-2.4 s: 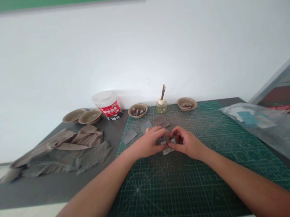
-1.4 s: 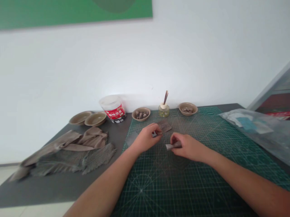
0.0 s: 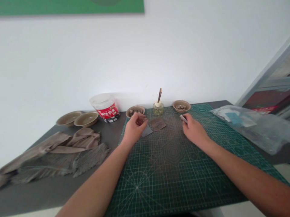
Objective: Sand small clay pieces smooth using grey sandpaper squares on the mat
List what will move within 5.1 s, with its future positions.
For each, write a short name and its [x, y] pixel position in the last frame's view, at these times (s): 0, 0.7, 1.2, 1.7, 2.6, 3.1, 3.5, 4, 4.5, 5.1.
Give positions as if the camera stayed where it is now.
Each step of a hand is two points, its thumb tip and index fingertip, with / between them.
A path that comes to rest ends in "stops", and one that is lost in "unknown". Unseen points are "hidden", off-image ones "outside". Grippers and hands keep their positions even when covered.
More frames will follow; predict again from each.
grey sandpaper square: [184, 119] [185, 127] stops
brown-stained sandpaper square: [158, 124] [155, 126] [157, 126] [161, 120] [163, 125] [164, 127] [164, 124] [163, 126] [163, 126] [165, 126]
left hand: [147, 121]/[145, 118] [151, 123]/[150, 122] [150, 123]/[149, 122] [151, 126]/[150, 124] [159, 136]/[157, 131] [159, 136]/[157, 130] [160, 137]/[156, 131] [161, 137]/[156, 132] [158, 131]/[154, 128] [159, 134]/[156, 129]
right hand: [183, 123]/[181, 118] [153, 131]/[156, 124] [157, 129]/[160, 125] [162, 125]/[161, 123] [160, 132]/[160, 128] [159, 133]/[158, 129] [161, 129]/[159, 127] [162, 130]/[160, 127] [159, 133]/[160, 127] [162, 129]/[159, 126]

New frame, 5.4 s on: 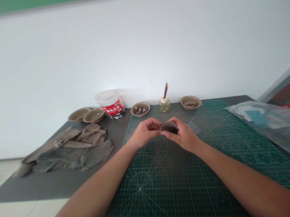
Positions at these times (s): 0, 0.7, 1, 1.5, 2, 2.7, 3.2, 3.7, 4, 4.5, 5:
left hand: [164, 134]/[162, 127] [165, 134]/[164, 129] [166, 136]/[164, 130] stops
right hand: [164, 134]/[166, 127] [166, 130]/[163, 129] [165, 132]/[162, 131] [166, 133]/[162, 132] [166, 131]/[164, 130] [166, 131]/[164, 130] [167, 130]/[165, 129] [166, 132]/[163, 132] stops

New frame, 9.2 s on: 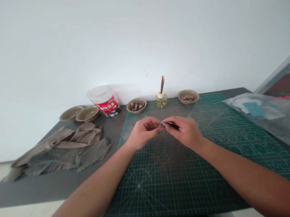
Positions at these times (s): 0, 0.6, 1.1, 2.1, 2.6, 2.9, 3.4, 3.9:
brown-stained sandpaper square: [170, 124] [175, 116] [170, 120] [169, 120] [169, 121] [170, 120] [174, 116] [172, 117]
left hand: [163, 130]/[162, 126] [161, 123]/[156, 123] [162, 125]/[160, 122] [161, 127]/[159, 128] [161, 127]/[159, 128] [160, 127]/[159, 128] [161, 128]/[159, 126] [163, 129]/[159, 130]
right hand: [166, 126]/[162, 125] [168, 118]/[168, 118] [168, 117]/[167, 121] [161, 122]/[165, 122] [160, 122]/[166, 120] [160, 123]/[167, 120] [165, 116]/[167, 120] [163, 119]/[165, 123]

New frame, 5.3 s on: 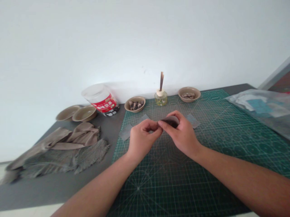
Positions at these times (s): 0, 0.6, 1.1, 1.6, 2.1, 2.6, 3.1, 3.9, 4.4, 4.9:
brown-stained sandpaper square: [170, 122] [172, 120] [175, 120] [171, 122] [174, 116] [171, 120] [172, 119] [170, 123] stops
right hand: [161, 123]/[167, 122] [162, 121]/[169, 121] [165, 119]/[171, 120] [161, 123]/[169, 121] [164, 116]/[167, 121] [162, 120]/[165, 125] [163, 118]/[166, 124] [161, 122]/[167, 123] [161, 122]/[167, 122] [162, 119]/[166, 122]

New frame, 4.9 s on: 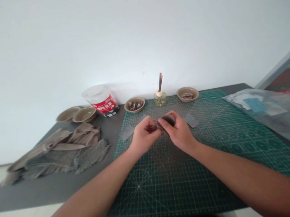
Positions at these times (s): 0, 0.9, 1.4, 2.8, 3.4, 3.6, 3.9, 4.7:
brown-stained sandpaper square: [167, 121] [170, 117] [168, 116] [170, 142] [170, 142] [170, 142] [168, 140] [167, 136]
small clay piece: [159, 127] [158, 123] [157, 123] [168, 132] [167, 136] [167, 134] [170, 133] hidden
left hand: [162, 129]/[156, 130] [162, 127]/[155, 128] [160, 126]/[153, 126] [166, 136]/[169, 135] [167, 139]/[168, 136] [168, 138]/[167, 136] [166, 137]/[165, 133] [164, 144]/[165, 137]
right hand: [161, 118]/[165, 122] [164, 115]/[167, 120] [166, 115]/[169, 116] [169, 138]/[168, 129] [168, 141]/[171, 134] [169, 139]/[168, 133] [171, 139]/[169, 134] [171, 143]/[171, 143]

